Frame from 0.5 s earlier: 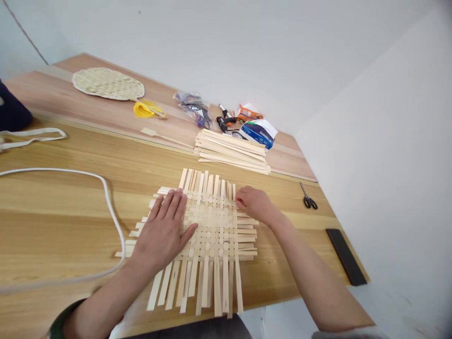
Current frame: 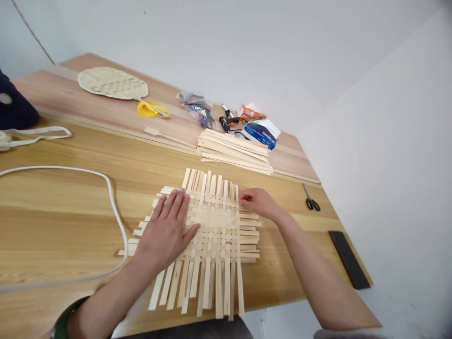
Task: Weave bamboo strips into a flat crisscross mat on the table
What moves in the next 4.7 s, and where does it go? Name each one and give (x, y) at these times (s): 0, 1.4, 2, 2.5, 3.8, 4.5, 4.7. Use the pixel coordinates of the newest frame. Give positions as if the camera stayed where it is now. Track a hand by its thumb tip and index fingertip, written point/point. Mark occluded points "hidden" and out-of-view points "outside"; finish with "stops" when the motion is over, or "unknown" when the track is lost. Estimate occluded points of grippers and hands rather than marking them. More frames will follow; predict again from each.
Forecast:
left hand: (199, 223)/(188, 195) (205, 202)/(200, 193) (204, 202)/(200, 195) (205, 216)/(199, 192) (213, 265)/(212, 227) (211, 268)/(215, 232) (208, 265)/(215, 237)
right hand: (244, 203)/(243, 206) (216, 201)/(213, 195) (216, 202)/(211, 196) (218, 214)/(229, 194) (243, 198)/(240, 190) (239, 199)/(243, 199) (240, 200)/(247, 201)

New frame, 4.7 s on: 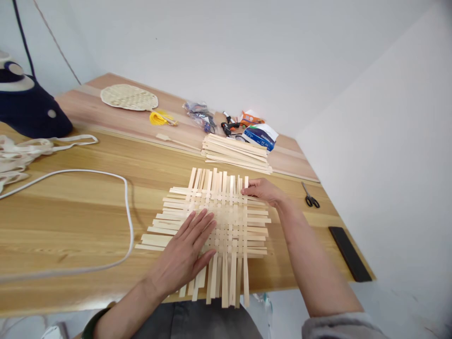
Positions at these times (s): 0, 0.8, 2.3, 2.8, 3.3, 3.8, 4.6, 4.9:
woven bamboo strip mat: (213, 222) (219, 216) (202, 221) (201, 221) (201, 221) (202, 220) (221, 209) (222, 211)
left hand: (213, 249)/(218, 224) (210, 193)/(212, 171) (217, 190)/(217, 176) (217, 189)/(217, 174) (217, 188)/(219, 173) (178, 211)/(171, 194) (219, 242)/(224, 239) (221, 205)/(221, 192)
right hand: (240, 193)/(246, 195) (249, 184)/(252, 187) (222, 176)/(227, 180) (231, 174)/(231, 173) (256, 213)/(258, 212) (176, 283)/(167, 262) (237, 215)/(227, 209) (228, 194)/(224, 189)

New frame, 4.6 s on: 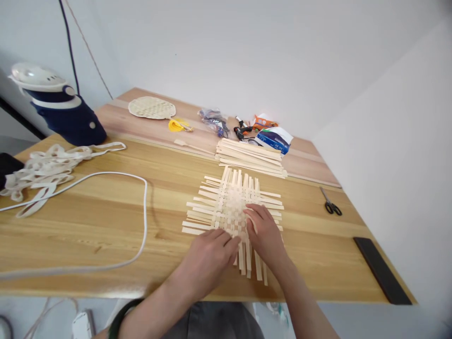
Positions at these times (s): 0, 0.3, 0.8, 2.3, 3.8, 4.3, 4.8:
woven bamboo strip mat: (235, 212) (235, 214) (228, 213) (228, 213) (228, 213) (230, 217) (230, 220)
left hand: (234, 245)/(239, 242) (234, 208)/(235, 195) (222, 208)/(222, 198) (212, 197)/(213, 190) (212, 196)/(214, 192) (226, 199)/(225, 189) (233, 199)/(224, 191)
right hand: (251, 218)/(241, 212) (242, 198)/(237, 192) (235, 197)/(229, 191) (224, 197)/(215, 191) (234, 193)/(225, 187) (246, 195)/(238, 187) (244, 198)/(234, 189)

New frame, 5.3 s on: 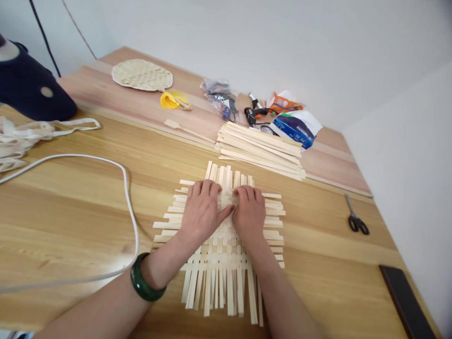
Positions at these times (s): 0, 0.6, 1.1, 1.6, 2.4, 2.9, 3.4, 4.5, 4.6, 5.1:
left hand: (229, 204)/(220, 191) (229, 204)/(219, 193) (229, 204)/(220, 195) (229, 202)/(222, 190) (231, 201)/(220, 190) (230, 201)/(219, 189) (214, 214)/(205, 189) (211, 213)/(208, 195) stops
right hand: (242, 203)/(233, 194) (240, 202)/(229, 186) (241, 204)/(231, 180) (248, 204)/(241, 183) (240, 200)/(233, 180) (244, 202)/(237, 181) (270, 208)/(263, 194) (257, 213)/(251, 195) stops

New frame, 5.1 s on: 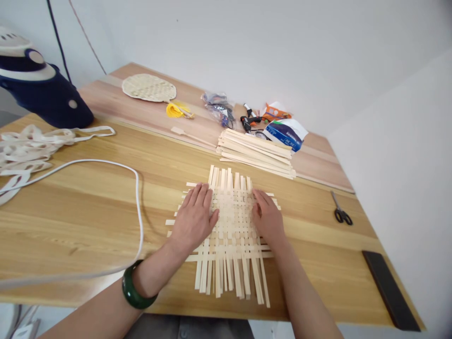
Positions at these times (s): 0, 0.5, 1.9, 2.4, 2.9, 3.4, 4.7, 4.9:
woven bamboo strip mat: (228, 223) (228, 223) (228, 223) (228, 223) (228, 217) (237, 219) (222, 217) (221, 218)
left hand: (216, 208)/(212, 190) (216, 207)/(213, 189) (216, 207)/(212, 189) (217, 208)/(212, 187) (218, 276)/(227, 248) (207, 259)/(219, 248) (238, 229)/(239, 207) (239, 224)/(245, 201)
right hand: (257, 203)/(251, 189) (239, 204)/(231, 186) (249, 200)/(241, 183) (253, 202)/(255, 187) (268, 218)/(268, 203) (278, 239)/(278, 230) (267, 198)/(264, 188) (263, 174)/(257, 170)

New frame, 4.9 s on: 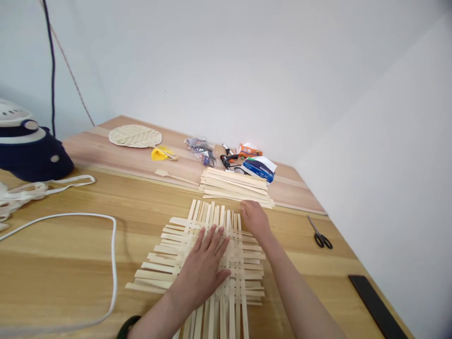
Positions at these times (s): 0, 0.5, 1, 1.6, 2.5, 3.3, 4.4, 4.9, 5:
woven bamboo strip mat: (208, 261) (208, 261) (208, 261) (208, 261) (208, 261) (208, 261) (206, 277) (201, 298) (200, 297)
single bamboo strip: hidden (237, 198) (232, 215) (232, 262) (250, 271) (285, 231) (278, 240) (278, 250) (278, 251)
left hand: (226, 266)/(229, 239) (230, 270)/(227, 240) (214, 236)/(216, 223) (210, 228)/(214, 233) (222, 241)/(225, 247) (238, 262)/(241, 263) (238, 213)/(243, 202) (238, 224)/(236, 229) (237, 224)/(235, 228)
right hand: (244, 208)/(239, 204) (235, 196)/(232, 198) (227, 208)/(229, 214) (222, 244)/(221, 243) (236, 247)/(238, 258) (258, 229)/(254, 232) (252, 237)/(249, 237) (252, 247)/(251, 249) (253, 248)/(251, 250)

